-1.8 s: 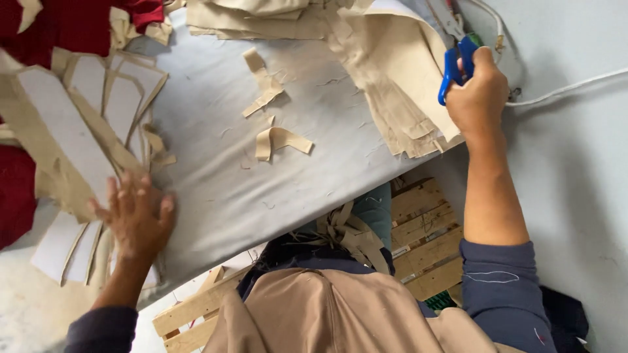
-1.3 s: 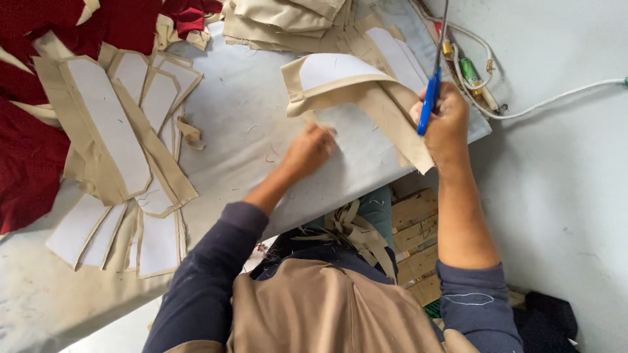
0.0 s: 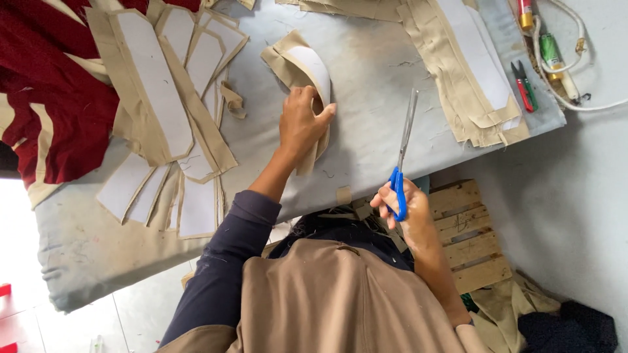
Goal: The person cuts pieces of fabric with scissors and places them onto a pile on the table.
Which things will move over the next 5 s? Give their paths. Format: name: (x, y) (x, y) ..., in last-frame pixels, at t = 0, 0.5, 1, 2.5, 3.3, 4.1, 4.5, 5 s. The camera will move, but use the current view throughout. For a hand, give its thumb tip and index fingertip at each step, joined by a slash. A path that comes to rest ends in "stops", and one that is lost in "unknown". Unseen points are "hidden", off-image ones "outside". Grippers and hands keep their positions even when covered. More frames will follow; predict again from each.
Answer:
blue-handled scissors: (399, 167) (411, 194) (358, 191) (411, 205) (364, 183) (361, 177) stops
beige fabric piece with white interfacing: (309, 83) (321, 100) (237, 72) (276, 62) (295, 128) (310, 144) stops
left hand: (335, 110)/(317, 99) (303, 95)/(302, 103) (211, 55)/(215, 49) (247, 39)/(248, 42) (302, 127)/(325, 108) (320, 148)/(338, 123) (318, 147)/(343, 126) (311, 145)/(338, 119)
right hand: (379, 186)/(382, 195) (388, 211)/(388, 216) (349, 216)/(353, 216) (393, 227)/(391, 227) (352, 213)/(350, 212) (350, 208)/(344, 214) (347, 205)/(346, 215) (344, 205)/(347, 218)

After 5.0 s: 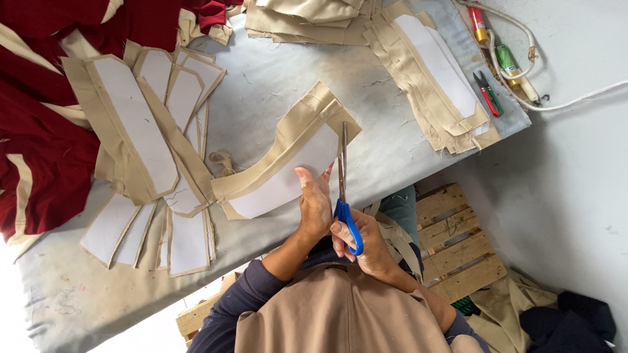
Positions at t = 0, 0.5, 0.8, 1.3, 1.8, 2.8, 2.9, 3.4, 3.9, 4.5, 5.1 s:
blue-handled scissors: (342, 196) (341, 200) (347, 203) (348, 203) (348, 203) (352, 197) (353, 197) (352, 200) (360, 197) (350, 223) (352, 223)
beige fabric piece with white interfacing: (289, 165) (283, 165) (287, 163) (291, 171) (292, 172) (293, 188) (294, 188) (292, 187) (286, 184) (271, 155) (273, 157)
left hand: (292, 167)/(317, 139) (306, 158)/(308, 146) (310, 154)/(310, 143) (317, 169)/(315, 159) (319, 166)/(318, 159) (331, 181)/(330, 164) (331, 182)/(331, 165) (328, 179)/(328, 169) (321, 161)/(324, 172) (295, 149)/(294, 146) (295, 154)/(298, 150)
right hand: (331, 222)/(336, 234) (330, 227)/(336, 238) (338, 235)/(339, 240) (337, 234)/(341, 240) (335, 232)/(341, 239) (345, 231)/(338, 230) (345, 225)/(340, 235) (340, 226)/(345, 236) (347, 228)/(347, 234) (347, 256)/(359, 257) (348, 253)/(361, 256)

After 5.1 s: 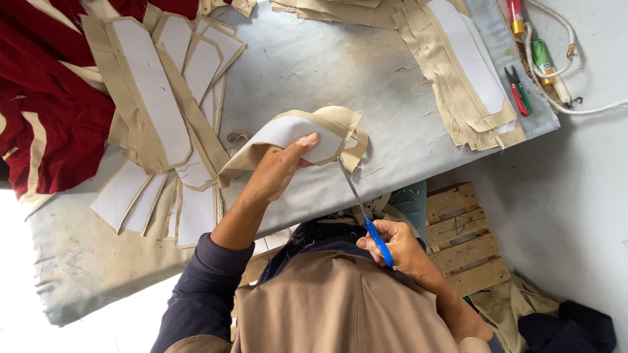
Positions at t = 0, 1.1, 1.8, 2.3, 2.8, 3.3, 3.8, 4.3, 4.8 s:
blue-handled scissors: (363, 213) (398, 201) (418, 202) (430, 211) (424, 210) (373, 228) (358, 226) (354, 210) (348, 208)
beige fabric piece with white interfacing: (291, 137) (291, 124) (260, 102) (281, 98) outside (358, 125) (347, 134) (340, 143) (339, 145)
beige fabric end strip: (356, 150) (356, 147) (384, 211) hidden hidden hidden hidden hidden hidden
left hand: (314, 137)/(316, 133) (275, 168)/(283, 149) (358, 207)/(378, 208) (301, 81)/(288, 62) outside (303, 145)/(325, 147) (302, 173)/(299, 159) (295, 176)/(288, 160) (301, 184)/(296, 166)
right hand: (356, 243)/(368, 246) (385, 223)/(389, 233) (402, 222)/(400, 233) (409, 227)/(406, 238) (403, 225)/(400, 236) (369, 261)/(375, 260) (358, 254)/(366, 251) (358, 238)/(371, 235) (354, 236)/(365, 232)

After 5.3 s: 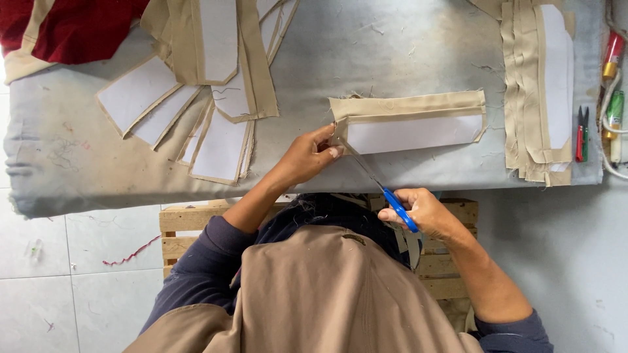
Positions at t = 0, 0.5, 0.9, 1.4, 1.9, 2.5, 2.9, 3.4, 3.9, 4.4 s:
blue-handled scissors: (382, 187) (382, 186) (361, 193) (350, 185) (346, 183) (344, 186) (342, 185) (341, 172) stops
left hand: (341, 150)/(343, 128) (335, 143)/(329, 111) (332, 144)/(335, 106) (333, 147)/(333, 108) (334, 148)/(333, 109) (333, 144)/(329, 107) (332, 124)/(333, 101) stops
right hand: (379, 217)/(393, 217) (378, 213)/(395, 218) (364, 221)/(365, 228) (352, 206)/(342, 221) (343, 200)/(336, 216) (334, 204)/(337, 220) (332, 203)/(337, 220) (332, 188)/(331, 206) (335, 181)/(331, 201) (331, 186)/(333, 206)

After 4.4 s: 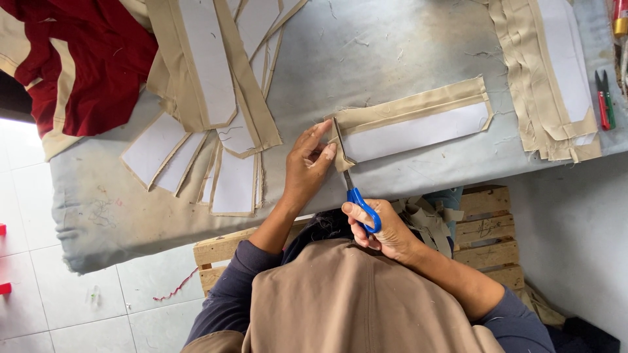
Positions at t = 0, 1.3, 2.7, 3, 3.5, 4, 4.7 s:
blue-handled scissors: (349, 186) (417, 172) (397, 216) (398, 217) (399, 216) (402, 216) (411, 224)
beige fabric piece with white interfacing: (412, 123) (416, 121) (398, 87) (396, 90) (396, 90) (400, 91) outside
beige fabric end strip: (339, 155) (322, 187) hidden hidden hidden hidden hidden
left hand: (333, 145)/(327, 121) (327, 184)/(344, 164) (394, 133)/(381, 127) (394, 133)/(383, 127) (396, 135)/(385, 128) (400, 135)/(388, 128) outside
right hand: (343, 203)/(349, 222) (405, 194)/(402, 209) (386, 242)/(392, 246) (386, 241)/(394, 248) (386, 239)/(395, 247) (388, 236)/(400, 247) (399, 244)/(415, 259)

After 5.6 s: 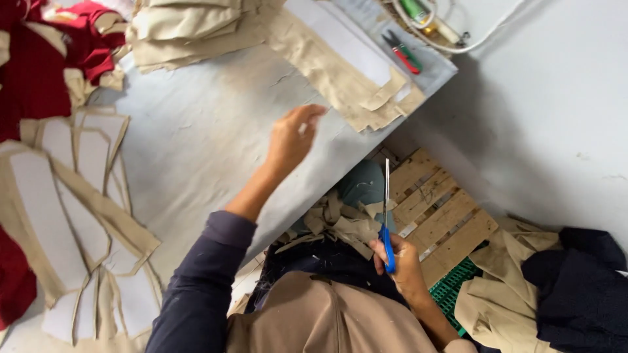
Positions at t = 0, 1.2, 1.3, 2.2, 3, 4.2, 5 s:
blue-handled scissors: (385, 224) (371, 221) (356, 220) (343, 229) (349, 234) (278, 220) (283, 224)
beige fabric piece with white interfacing: (336, 47) (268, 134) (253, 147) (237, 196) (238, 177) (231, 222) (226, 228)
left hand: (314, 118)/(323, 111) (230, 177)/(228, 185) (211, 199)/(207, 196) (231, 244)/(252, 219) (249, 151)/(271, 135) (228, 226)/(273, 196) (223, 228)/(275, 197)
right hand: (370, 242)/(378, 259) (359, 241)/(363, 250) (340, 241)/(350, 249) (331, 250)/(337, 259) (337, 263)/(345, 271) (274, 251)/(277, 255) (276, 254)/(282, 263)

